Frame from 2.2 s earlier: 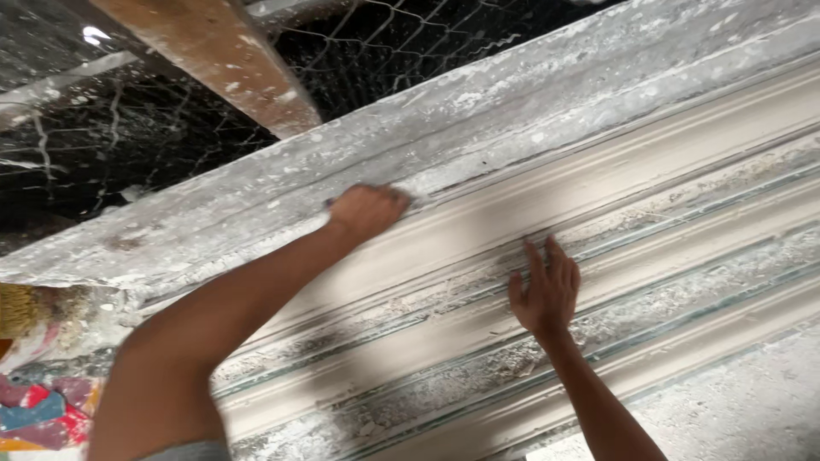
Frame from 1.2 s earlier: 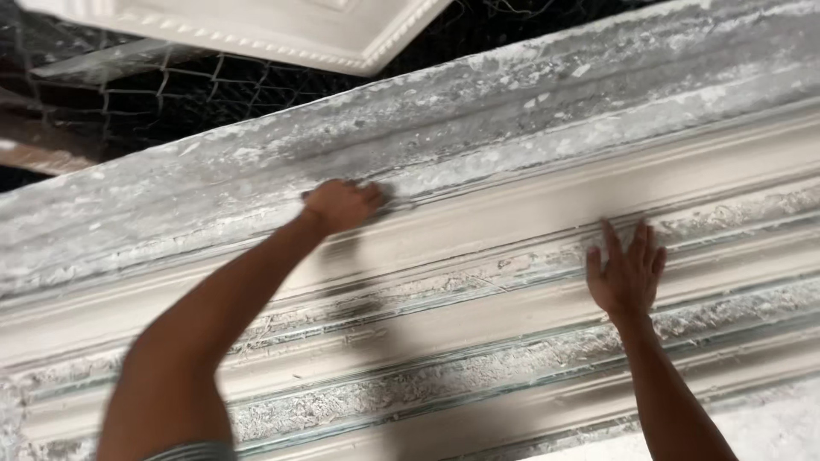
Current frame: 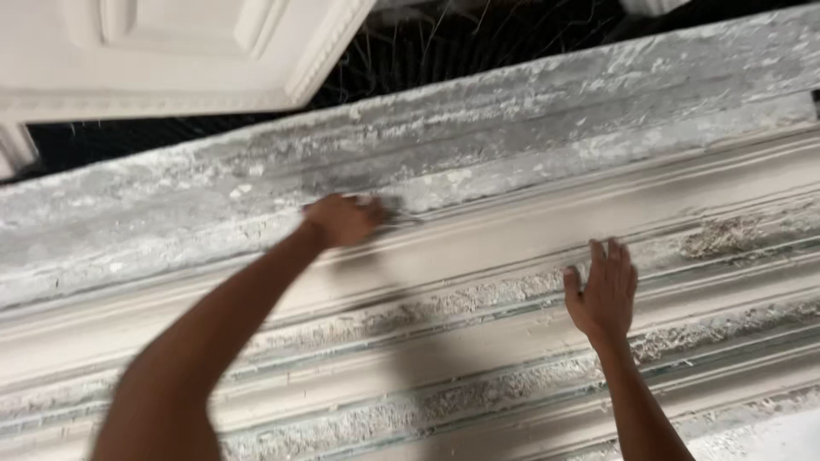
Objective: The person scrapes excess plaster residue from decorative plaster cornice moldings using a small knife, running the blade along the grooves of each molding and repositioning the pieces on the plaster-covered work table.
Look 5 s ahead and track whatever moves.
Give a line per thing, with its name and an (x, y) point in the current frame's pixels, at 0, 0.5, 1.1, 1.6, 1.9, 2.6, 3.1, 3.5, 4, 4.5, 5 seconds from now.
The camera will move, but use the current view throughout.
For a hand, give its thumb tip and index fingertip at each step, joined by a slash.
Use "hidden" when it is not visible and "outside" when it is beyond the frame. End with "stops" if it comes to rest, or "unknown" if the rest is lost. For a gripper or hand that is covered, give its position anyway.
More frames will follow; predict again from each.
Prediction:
small putty knife: (379, 215) (447, 203) (520, 175) (581, 170) (583, 160) (577, 179) (576, 190) (614, 180) (652, 161) (679, 160) (781, 144)
long white plaster cornice molding: (397, 260) (397, 260) (397, 260) (397, 260) (397, 260) (571, 220) (565, 243) (544, 258) (573, 245) (585, 247) (614, 242)
left hand: (378, 231)/(384, 207) (432, 211)/(442, 197) (525, 183)/(533, 172) (570, 196)/(582, 166) (581, 171)/(572, 161) (574, 195)/(558, 176) (561, 202)/(567, 183) (586, 198)/(615, 185) (630, 178)/(649, 164) (659, 178)/(672, 162) (761, 161)/(771, 154)
right hand: (576, 270)/(602, 242) (561, 275)/(591, 245) (700, 252)/(720, 222) (806, 204)/outside outside outside outside outside outside outside outside

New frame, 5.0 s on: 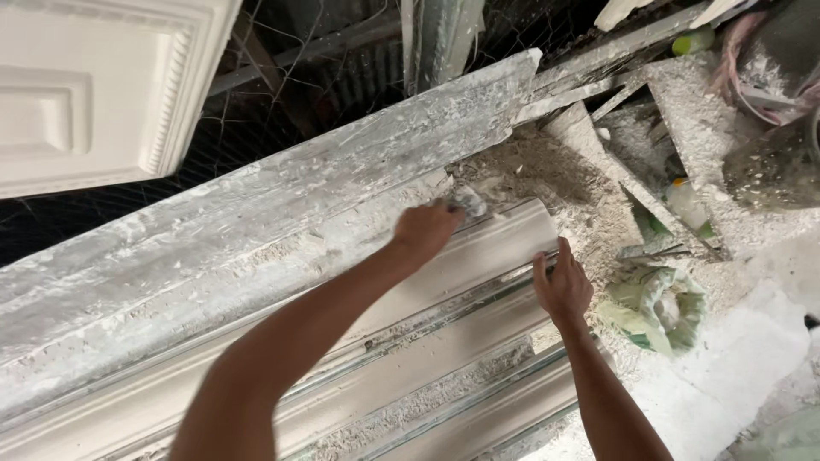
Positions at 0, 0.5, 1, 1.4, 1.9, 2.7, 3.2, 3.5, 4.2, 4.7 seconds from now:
small putty knife: (457, 205) (478, 218) (516, 209) (363, 253) (389, 259) (505, 203) (301, 365) (331, 349) (410, 278) (475, 258)
long white plaster cornice molding: (346, 320) (373, 312) (385, 308) (325, 326) (325, 327) (301, 334) (284, 319) (257, 317) outside outside
left hand: (444, 224)/(454, 214) (462, 228)/(456, 229) (500, 208)/(495, 213) (357, 264)/(352, 257) (364, 269)/(375, 258) (489, 210)/(487, 207) (311, 370)/(303, 346) (330, 371)/(325, 344) (406, 300)/(412, 287) (472, 279)/(475, 261)
right hand: (538, 255)/(564, 236) (535, 257)/(562, 240) (536, 257)/(562, 240) (538, 253)/(562, 233) (541, 253)/(564, 234) (540, 256)/(566, 239) (547, 189)/(546, 201) (525, 178)/(531, 187) (554, 248)/(561, 235) (545, 255)/(552, 240)

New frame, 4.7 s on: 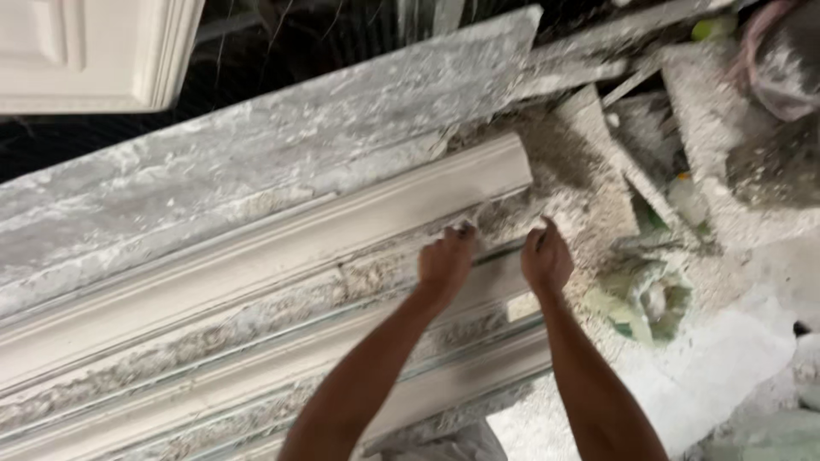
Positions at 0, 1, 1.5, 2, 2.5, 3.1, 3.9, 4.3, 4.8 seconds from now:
small putty knife: (466, 227) (305, 381) outside outside outside outside outside outside outside
left hand: (461, 246)/(466, 229) (324, 402)/(302, 379) outside outside outside outside outside outside outside
right hand: (536, 229)/(545, 215) (525, 206)/(542, 193) (300, 350)/(289, 333) outside outside outside outside outside outside

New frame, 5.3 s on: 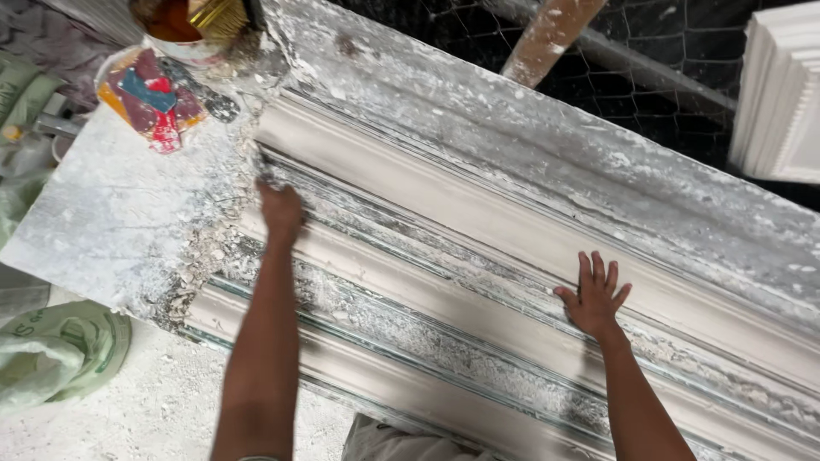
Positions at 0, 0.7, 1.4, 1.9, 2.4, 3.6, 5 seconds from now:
small putty knife: (263, 170) (411, 239) (522, 287) (567, 308) (541, 298) (645, 337) (677, 355)
left hand: (293, 192)/(275, 180) (389, 253)/(404, 248) (500, 297)/(508, 294) (535, 319)/(553, 314) (516, 312)/(530, 302) (634, 349)/(637, 336) (671, 368)/(678, 357)
right hand: (551, 282)/(580, 248) (605, 362)/(647, 347) (600, 384)/(658, 368) (592, 385)/(652, 369) (577, 381)/(633, 367) (734, 451)/(784, 448) outside

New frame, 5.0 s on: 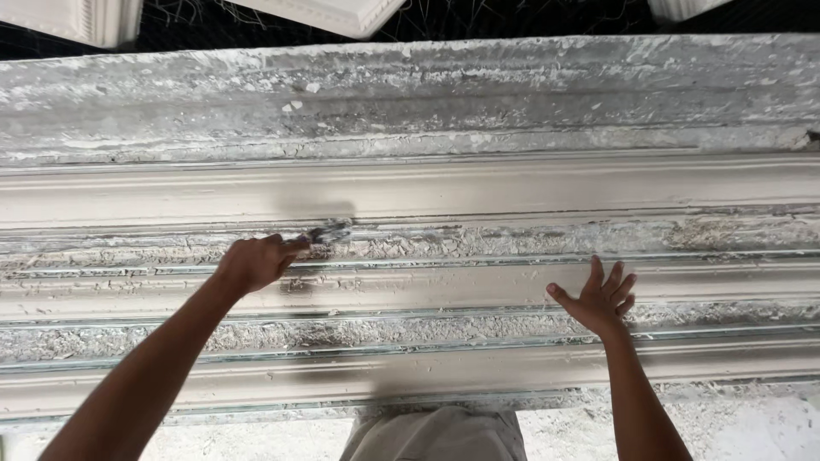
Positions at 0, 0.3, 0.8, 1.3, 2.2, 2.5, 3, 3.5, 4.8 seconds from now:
small putty knife: (315, 237) (460, 233) (418, 239) (365, 240) (539, 228) (425, 228) (454, 233) (517, 237) (649, 232)
left hand: (310, 252)/(323, 237) (439, 255)/(450, 240) (408, 260)/(414, 247) (359, 257)/(371, 242) (524, 247)/(523, 243) (427, 244)/(439, 232) (453, 247)/(464, 235) (507, 253)/(519, 243) (634, 254)/(638, 244)
right hand: (546, 287)/(598, 253) (548, 288)/(600, 254) (547, 289)/(599, 256) (545, 289)/(600, 255) (533, 287)/(584, 256) (608, 286)/(635, 253) (705, 250)/(719, 225) (703, 258)/(718, 235) (705, 249)/(718, 228)

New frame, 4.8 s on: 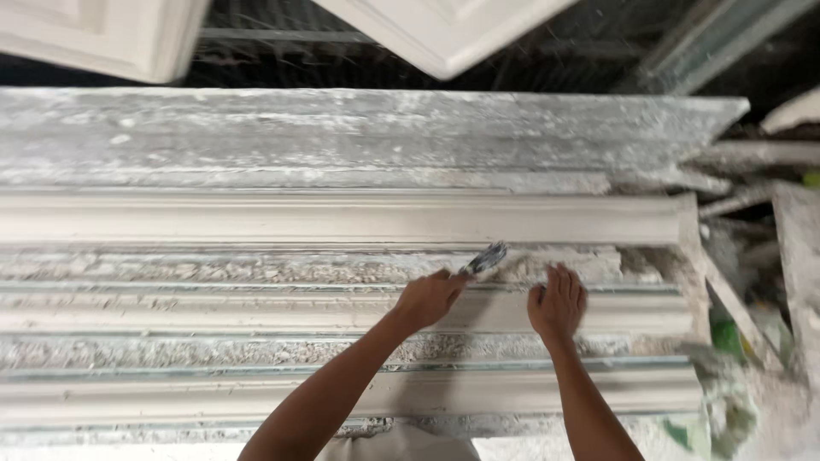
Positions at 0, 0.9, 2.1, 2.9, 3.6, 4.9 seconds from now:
small putty knife: (474, 266) (125, 449) outside outside outside outside
left hand: (459, 287)/(468, 278) outside/(116, 458) outside outside outside outside
right hand: (540, 286)/(550, 266) (190, 398)/(202, 399) outside outside outside outside

